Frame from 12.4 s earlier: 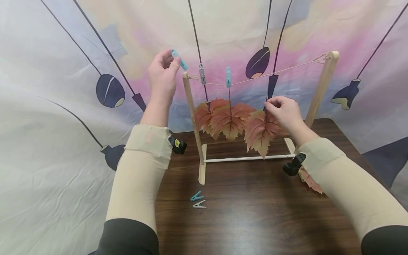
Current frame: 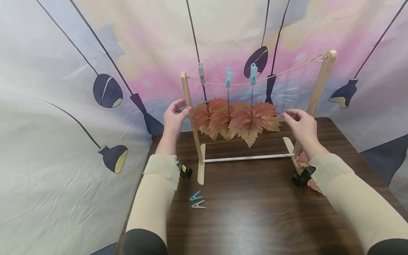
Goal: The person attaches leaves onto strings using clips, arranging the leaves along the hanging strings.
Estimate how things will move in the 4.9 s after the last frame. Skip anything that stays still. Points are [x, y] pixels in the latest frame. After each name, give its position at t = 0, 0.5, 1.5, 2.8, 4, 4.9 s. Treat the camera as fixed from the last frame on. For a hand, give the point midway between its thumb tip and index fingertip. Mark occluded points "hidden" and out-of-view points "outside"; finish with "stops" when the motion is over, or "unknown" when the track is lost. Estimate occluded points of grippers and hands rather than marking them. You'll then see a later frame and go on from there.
left hand: [183, 102] [184, 115] [185, 138] [188, 164] [191, 187] [191, 194]
right hand: [281, 112] [280, 119] [283, 136] [289, 154] [291, 162] [291, 162]

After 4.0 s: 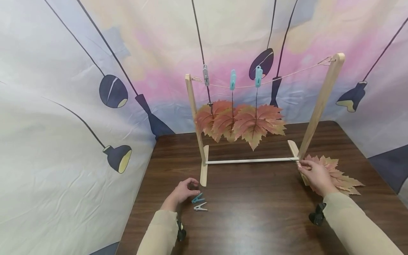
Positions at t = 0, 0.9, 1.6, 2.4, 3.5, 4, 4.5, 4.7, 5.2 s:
light blue clothespin: [198, 199] [200, 197] [199, 195] [199, 193] [200, 187] [198, 184] [196, 180] [196, 178] [197, 174]
red-orange maple leaf: [337, 181] [337, 181] [337, 181] [336, 182] [335, 185] [336, 187] [329, 187] [326, 187] [319, 187]
left hand: [194, 189] [194, 195] [195, 194] [197, 193] [196, 187] [194, 184] [192, 180] [192, 178] [192, 175]
right hand: [295, 165] [295, 166] [298, 168] [296, 173] [294, 179] [293, 173] [294, 166] [295, 163] [296, 157]

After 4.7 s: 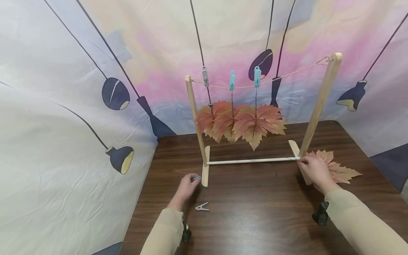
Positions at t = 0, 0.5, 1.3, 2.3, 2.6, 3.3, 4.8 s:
light blue clothespin: [198, 178] [198, 174] [207, 167] [213, 151] [215, 145] [215, 131] [227, 109]
red-orange maple leaf: [327, 186] [320, 186] [303, 176] [295, 160] [294, 155] [291, 147] [288, 137]
left hand: [193, 179] [194, 176] [202, 164] [209, 148] [210, 141] [210, 127] [222, 103]
right hand: [295, 163] [297, 156] [295, 146] [294, 131] [294, 125] [292, 118] [289, 108]

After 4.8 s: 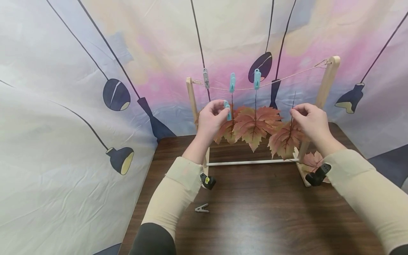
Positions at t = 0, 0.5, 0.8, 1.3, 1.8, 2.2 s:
light blue clothespin: [228, 110] [238, 101] [240, 97] [247, 87] [254, 79] [266, 74]
red-orange maple leaf: [288, 139] [286, 136] [286, 135] [284, 132] stops
left hand: [223, 105] [233, 96] [235, 91] [242, 81] [249, 73] [262, 67]
right hand: [288, 110] [287, 106] [286, 104] [283, 101] [280, 100] [280, 98]

